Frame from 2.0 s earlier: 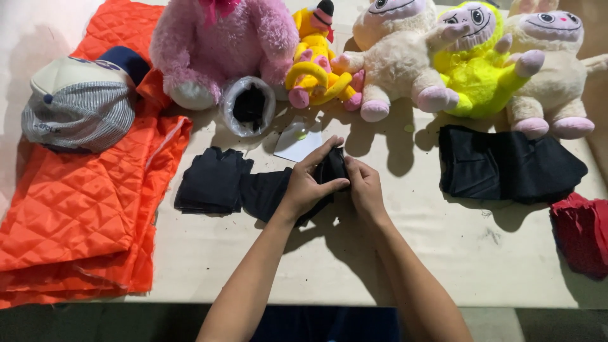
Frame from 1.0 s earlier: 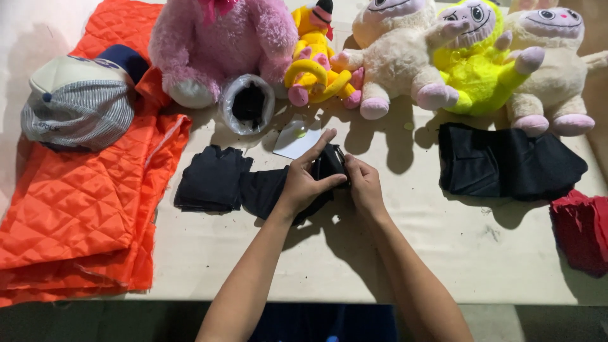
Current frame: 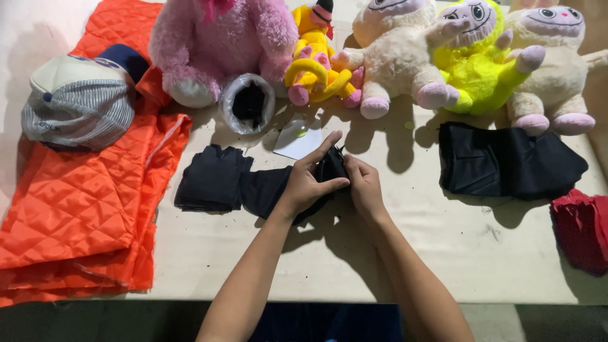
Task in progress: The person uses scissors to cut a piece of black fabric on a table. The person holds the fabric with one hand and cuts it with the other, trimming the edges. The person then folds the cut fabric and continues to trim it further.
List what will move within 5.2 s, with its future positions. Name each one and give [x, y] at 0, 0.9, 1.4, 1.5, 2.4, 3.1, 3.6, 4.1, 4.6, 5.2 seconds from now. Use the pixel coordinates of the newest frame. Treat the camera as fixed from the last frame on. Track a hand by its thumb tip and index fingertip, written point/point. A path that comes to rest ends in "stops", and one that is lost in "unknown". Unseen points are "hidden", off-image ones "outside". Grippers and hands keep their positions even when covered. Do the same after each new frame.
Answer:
small black thread-snip scissors: [344, 159] [368, 155] [340, 139] [327, 126] [343, 168] [327, 165] [329, 164] [327, 163] [331, 161] [348, 161]
left hand: [351, 185]/[336, 132] [330, 166]/[317, 130] [314, 161]/[309, 135] [318, 162]/[311, 138] [329, 175]/[323, 162] [319, 157]/[318, 154] [323, 158]/[320, 154] [323, 159]/[321, 155] [320, 158]/[317, 155] [306, 150]/[300, 150]
right hand: [345, 154]/[343, 178] [354, 150]/[360, 150] [339, 144]/[341, 138] [318, 130]/[320, 124] [330, 171]/[329, 164] [333, 159]/[322, 165] [334, 156]/[325, 168] [331, 157]/[322, 166] [337, 156]/[324, 162] [336, 164]/[339, 163]

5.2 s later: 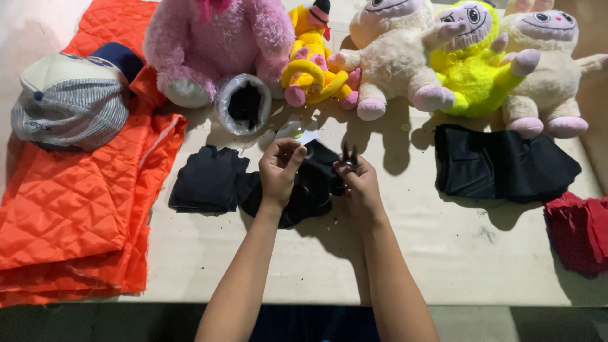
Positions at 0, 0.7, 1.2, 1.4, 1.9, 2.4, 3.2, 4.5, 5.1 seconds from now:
black fabric strip with chalk marks: [304, 185] [322, 156] [363, 153] [337, 163] [322, 145] [325, 147] [321, 146] [314, 141] [324, 144]
small black thread-snip scissors: [350, 159] [389, 153] [414, 157] [376, 157] [358, 149] [362, 146] [364, 146] [352, 162] [360, 152]
left hand: [307, 147]/[301, 147] [342, 156]/[335, 180] [335, 179]/[350, 176] [332, 167]/[340, 180] [310, 151]/[295, 126] [307, 148]/[319, 137] [320, 154]/[313, 131] [307, 152]/[295, 120] [310, 154]/[317, 145]
right hand: [337, 162]/[341, 161] [389, 151]/[387, 157] [413, 160]/[406, 170] [375, 169]/[371, 169] [344, 153]/[349, 156] [349, 149]/[356, 155] [364, 146]/[352, 149] [340, 164]/[339, 171] [342, 156]/[342, 141]

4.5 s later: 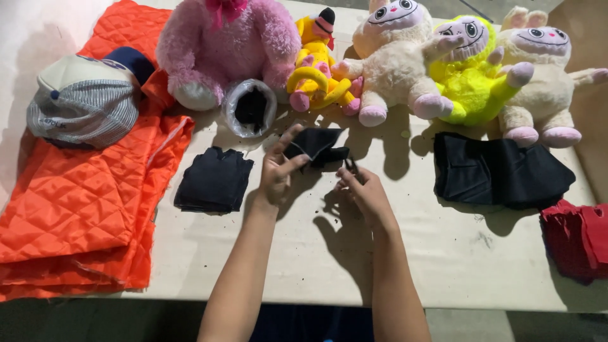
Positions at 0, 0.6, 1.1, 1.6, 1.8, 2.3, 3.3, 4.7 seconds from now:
black fabric strip with chalk marks: [316, 147] [325, 151] [328, 156] [326, 150] [327, 151] [328, 150] [327, 152] [331, 155]
small black thread-snip scissors: [352, 168] [360, 158] [362, 161] [330, 173] [333, 172] [333, 172] [333, 173] [339, 175]
left hand: [310, 158]/[299, 127] [311, 160]/[318, 151] [314, 157]/[319, 142] [322, 162]/[310, 131] [324, 164]/[312, 132] [325, 167]/[314, 131] [326, 169]/[314, 131] [333, 176]/[325, 137]
right hand: [341, 170]/[339, 177] [343, 162]/[343, 147] [346, 159]/[352, 150] [339, 175]/[335, 199] [341, 168]/[333, 194] [337, 170]/[332, 188] [337, 169]/[332, 189] [340, 164]/[338, 188]

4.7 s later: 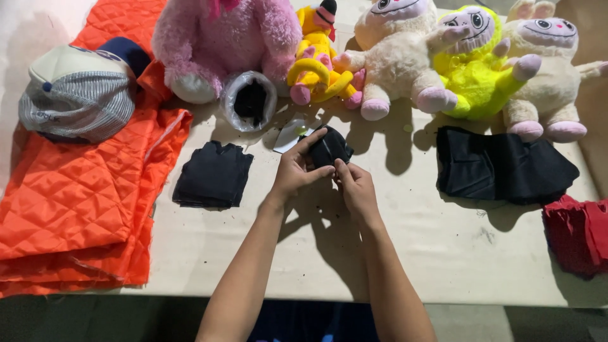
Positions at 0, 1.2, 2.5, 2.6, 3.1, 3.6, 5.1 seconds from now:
small black thread-snip scissors: [337, 169] [338, 164] [368, 156] [347, 159] [324, 164] [328, 163] [333, 166]
left hand: [331, 170]/[323, 130] [335, 177]/[328, 131] [318, 156]/[321, 142] [318, 156]/[320, 138] [310, 150]/[301, 118] [325, 166]/[315, 125] [330, 173]/[319, 126]
right hand: [338, 158]/[336, 183] [340, 158]/[335, 177] [373, 154]/[358, 150] [349, 159]/[340, 150] [328, 173]/[317, 164] [336, 159]/[321, 161] [338, 160]/[326, 166]

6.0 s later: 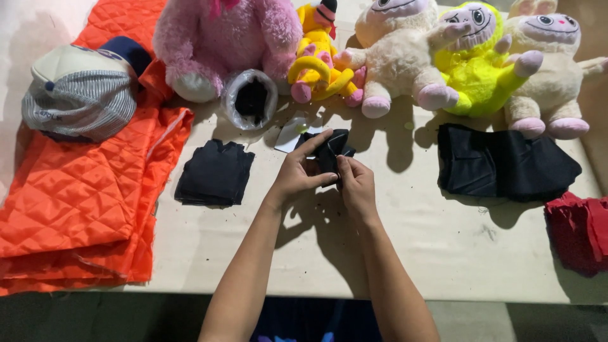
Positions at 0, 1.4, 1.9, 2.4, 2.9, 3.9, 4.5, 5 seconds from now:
black fabric strip with chalk marks: [331, 152] [327, 156] [323, 148] [333, 157] [325, 163] [347, 157] [325, 164] [327, 161]
small black thread-snip scissors: [338, 165] [339, 166] [350, 156] [372, 159] [368, 155] [390, 156] [370, 161] [374, 159]
left hand: [338, 179]/[332, 129] [338, 183]/[332, 130] [333, 174]/[308, 119] [357, 189]/[344, 139] [313, 146]/[320, 128] [317, 147]/[321, 152] [310, 147]/[303, 141] [303, 143]/[298, 122]
right hand: [342, 157]/[333, 172] [339, 156]/[330, 171] [353, 153]/[334, 159] [351, 155]/[354, 148] [349, 152]/[351, 146] [377, 157]/[381, 144] [347, 160]/[353, 156] [349, 156]/[355, 154]

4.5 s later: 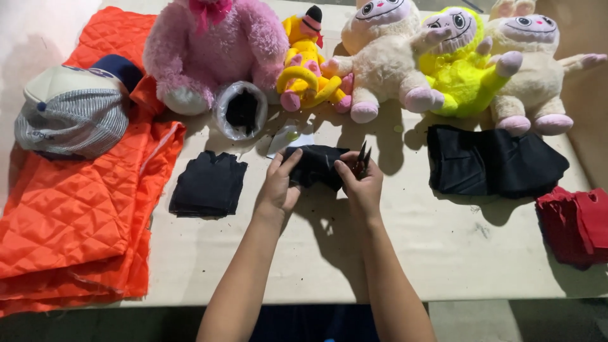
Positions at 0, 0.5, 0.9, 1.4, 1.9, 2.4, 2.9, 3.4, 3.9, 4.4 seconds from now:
black fabric strip with chalk marks: [318, 166] [320, 163] [319, 165] [317, 146] [321, 152] [320, 153] [322, 153] [327, 151] [340, 149] [337, 152]
small black thread-snip scissors: [362, 161] [366, 160] [356, 160] [345, 164] [317, 172] [320, 166] [332, 169] [359, 163] [358, 174] [357, 186]
left hand: [302, 150]/[296, 145] [295, 146]/[290, 126] [300, 152]/[303, 131] [293, 147]/[296, 131] [305, 150]/[298, 134] [314, 157]/[309, 143] [319, 171]/[319, 152] [313, 164]/[312, 144] [313, 163]/[312, 144] [305, 162]/[310, 150]
right hand: [339, 161]/[345, 157] [341, 157]/[347, 155] [340, 157]/[339, 154] [328, 163]/[343, 136] [327, 164]/[307, 180] [327, 162]/[318, 173] [337, 157]/[325, 165] [370, 148]/[357, 151] [355, 156]/[364, 157] [353, 194]/[355, 185]

